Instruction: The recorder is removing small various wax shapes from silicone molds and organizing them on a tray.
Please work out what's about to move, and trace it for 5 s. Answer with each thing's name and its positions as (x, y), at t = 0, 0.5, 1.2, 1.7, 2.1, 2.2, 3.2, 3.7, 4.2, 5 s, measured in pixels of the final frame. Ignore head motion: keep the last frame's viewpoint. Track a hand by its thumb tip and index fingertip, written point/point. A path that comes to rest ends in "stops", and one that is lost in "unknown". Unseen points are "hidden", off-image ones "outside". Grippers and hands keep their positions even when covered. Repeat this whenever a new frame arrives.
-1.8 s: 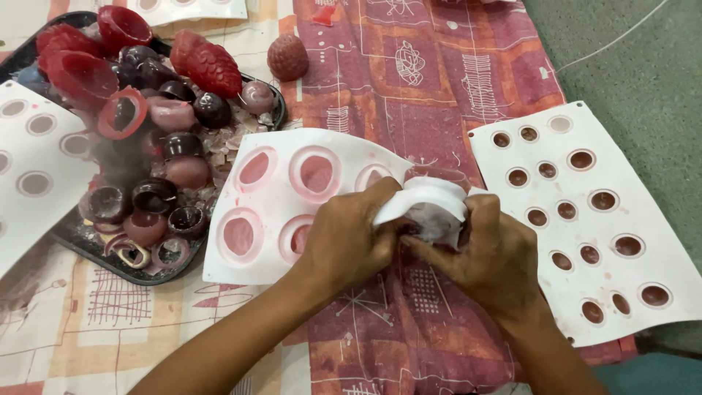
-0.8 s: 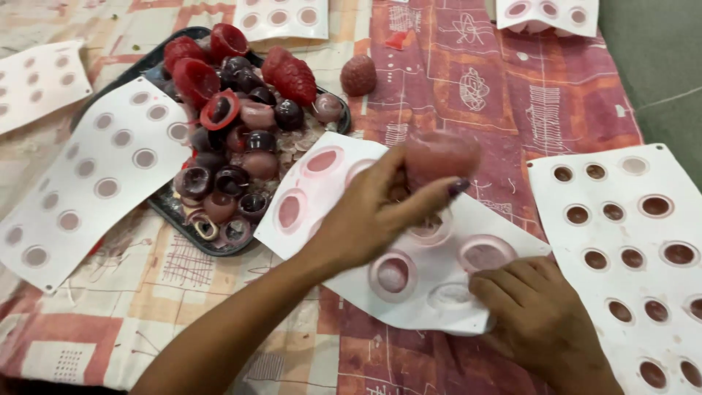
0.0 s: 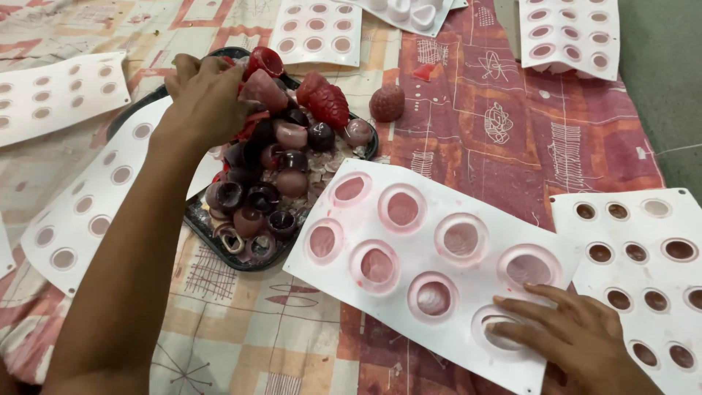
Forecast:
white silicone mold with eight large pink cavities: (430, 263) (438, 288) (442, 269) (468, 101) outside outside (457, 34) stops
small red wax scrap: (423, 72) (423, 72) (423, 72) (423, 72) (423, 72) (423, 72) (326, 52) hidden hidden hidden
dark purple round wax shape: (293, 160) (293, 160) (293, 160) (293, 160) (293, 160) (293, 160) (293, 160) (293, 160) (278, 161) (291, 168)
left hand: (253, 112)/(243, 88) (354, 301)/(409, 274) (423, 366)/(431, 325) (408, 261)/(394, 179) (381, 251)/(384, 217) (377, 252)/(382, 220) (372, 246)/(377, 229) (368, 252)/(371, 236) stops
right hand: (538, 360)/(508, 319) outside/(500, 373) (528, 365)/(530, 349) unknown

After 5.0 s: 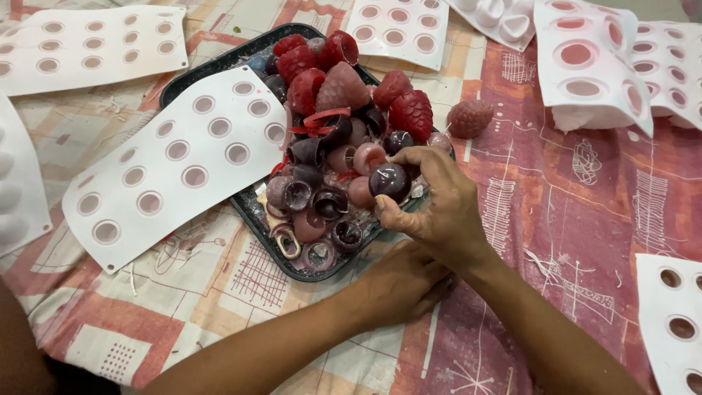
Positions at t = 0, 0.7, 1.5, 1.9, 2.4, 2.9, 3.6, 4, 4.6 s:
dark purple round wax shape: (388, 181) (436, 192) (448, 192) (366, 173) (331, 166) stops
pink round wax shape: (362, 192) (362, 192) (362, 192) (363, 192) (365, 193) (370, 199) (398, 201) (409, 182) (393, 191)
right hand: (376, 203)/(399, 162) (463, 180)/(424, 171) (466, 199)/(435, 175) (358, 192)/(366, 152) (377, 211)/(355, 176) (379, 223)/(368, 181) (397, 224)/(405, 179) (414, 193)/(402, 166) (415, 212)/(384, 172)

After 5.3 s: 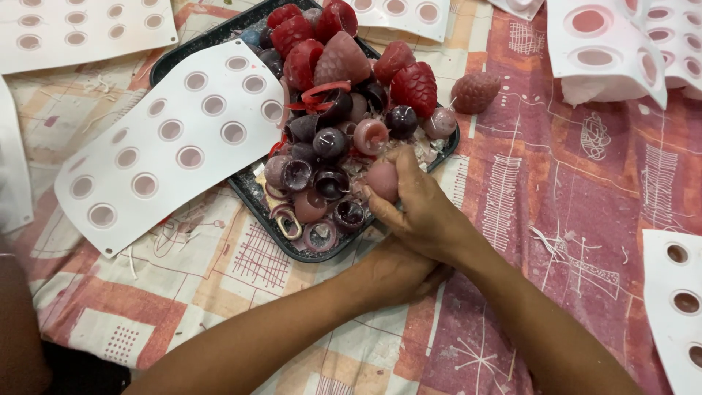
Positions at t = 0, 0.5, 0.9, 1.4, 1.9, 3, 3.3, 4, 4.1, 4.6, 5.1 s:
pink round wax shape: (383, 179) (383, 183) (376, 169) (358, 178) stops
white silicone mold with fifteen small cavities of brown wax: (677, 305) (677, 305) (677, 305) (677, 305) (677, 305) outside outside (631, 292) (608, 280) (573, 261) (576, 256)
left hand: (452, 269)/(456, 249) (451, 271)/(452, 255) (453, 269)/(456, 251) (456, 270)/(456, 255) (464, 275)/(474, 258) outside/(684, 227) outside (490, 216)/(481, 210) (470, 231)/(463, 218) (467, 207)/(465, 202) (466, 209)/(467, 198)
right hand: (369, 195)/(386, 163) (368, 198)/(388, 169) (367, 193)/(382, 159) (384, 178)/(383, 159) (528, 249)/(518, 244) outside outside outside outside (665, 350)/(675, 351) outside

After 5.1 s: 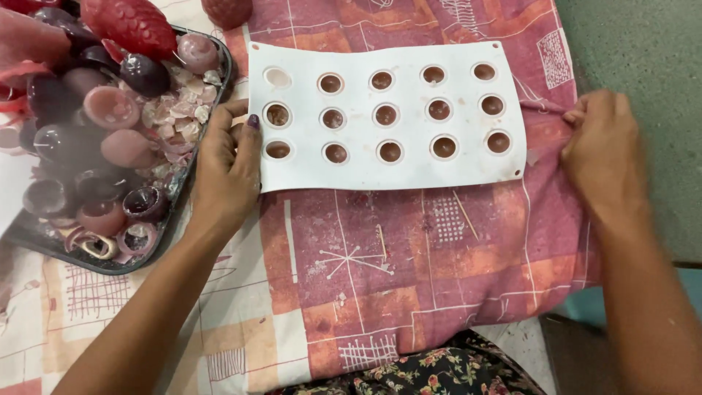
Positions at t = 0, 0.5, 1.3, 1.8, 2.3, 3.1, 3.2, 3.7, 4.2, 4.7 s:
white silicone mold with fifteen small cavities of brown wax: (385, 115) (395, 115) (382, 122) (370, 89) (362, 79) stops
long wooden toothpick: (466, 216) (466, 216) hidden hidden hidden (538, 128) (532, 132) (507, 148) stops
short wooden toothpick: (383, 241) (383, 241) (383, 241) (383, 241) (380, 259) (567, 122) (534, 144) (471, 192) (421, 184) (365, 175)
pale wax crumbs: hidden hidden hidden hidden hidden (371, 197) (371, 197) (371, 197) (379, 188) (287, 217)
left hand: (257, 123)/(259, 109) (272, 133)/(269, 120) (264, 111)/(255, 112) (231, 64)/(224, 66) (269, 150)/(245, 113) (344, 197)/(345, 175) (346, 198)/(347, 174) (373, 213)/(378, 180) (310, 183)/(347, 192) (266, 186)/(304, 183)
right hand: (579, 111)/(584, 116) (525, 172)/(532, 165) (515, 90)/(511, 110) (512, 10)/(513, 41) (400, 244)/(386, 237) (547, 138)/(552, 128) (519, 148)/(512, 143) (452, 204)/(453, 183) (390, 197)/(385, 181) (346, 167)/(359, 163)

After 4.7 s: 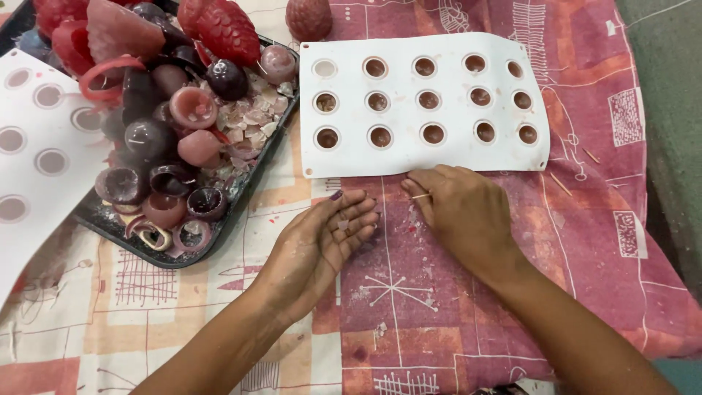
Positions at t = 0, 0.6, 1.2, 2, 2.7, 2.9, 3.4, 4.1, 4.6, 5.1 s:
white silicone mold with fifteen small cavities of brown wax: (424, 104) (424, 104) (424, 104) (414, 106) (414, 223) (414, 223) (419, 220) (415, 213) (423, 221) (494, 45)
short wooden toothpick: (420, 196) (389, 228) (418, 177) hidden hidden hidden hidden hidden hidden hidden
left hand: (330, 196)/(361, 197) (319, 188)/(356, 193) (160, 41)/outside (287, 92)/(275, 90) (276, 217)/(266, 212) (283, 186)/(274, 189) (290, 180)/(278, 181) (286, 177)/(277, 177) (290, 183)/(288, 191) (246, 61)/(241, 54)
right hand: (404, 187)/(415, 185) (366, 221)/(353, 203) (402, 187)/(397, 180) (538, 97)/(539, 103) (553, 212)/(537, 216) (540, 191)/(527, 200) (543, 116)/(562, 109) (548, 72)/(560, 57) (546, 194)/(537, 198) (669, 84)/(675, 80)

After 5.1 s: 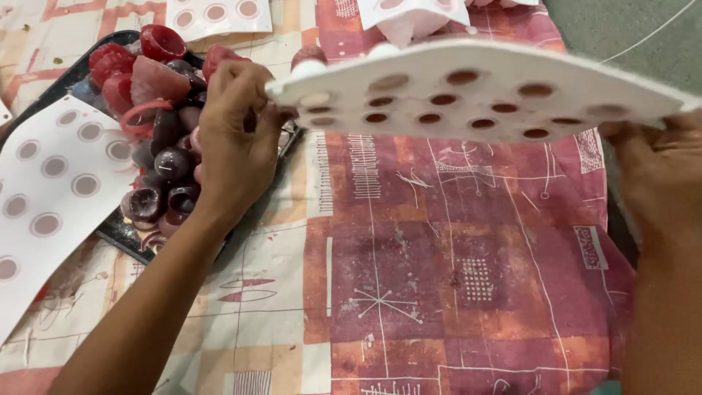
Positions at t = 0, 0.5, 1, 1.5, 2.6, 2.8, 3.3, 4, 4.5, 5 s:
white silicone mold with fifteen small cavities of brown wax: (466, 93) (418, 215) (418, 215) (418, 215) (418, 215) (418, 215) (400, 217) (396, 208) (397, 210) (403, 200)
tiny dark wax fleck: hidden (385, 245) (385, 245) (381, 236) (341, 220) hidden hidden hidden hidden hidden
left hand: (279, 105)/(276, 100) (302, 233)/(314, 224) (380, 252)/(373, 224) (378, 245)/(375, 234) (329, 228)/(332, 219) (281, 215)/(276, 208) (299, 193)/(280, 202) (298, 187)/(288, 182) (298, 182)/(290, 180) (297, 171)/(287, 168)
right hand: (607, 121)/(612, 118) (555, 225)/(543, 207) (466, 176)/(478, 179) (447, 179)/(456, 183) (445, 183)/(456, 186) (459, 182)/(470, 180) (502, 188)/(514, 198) (495, 189)/(498, 194) (502, 184)/(499, 192) (532, 167)/(528, 184)

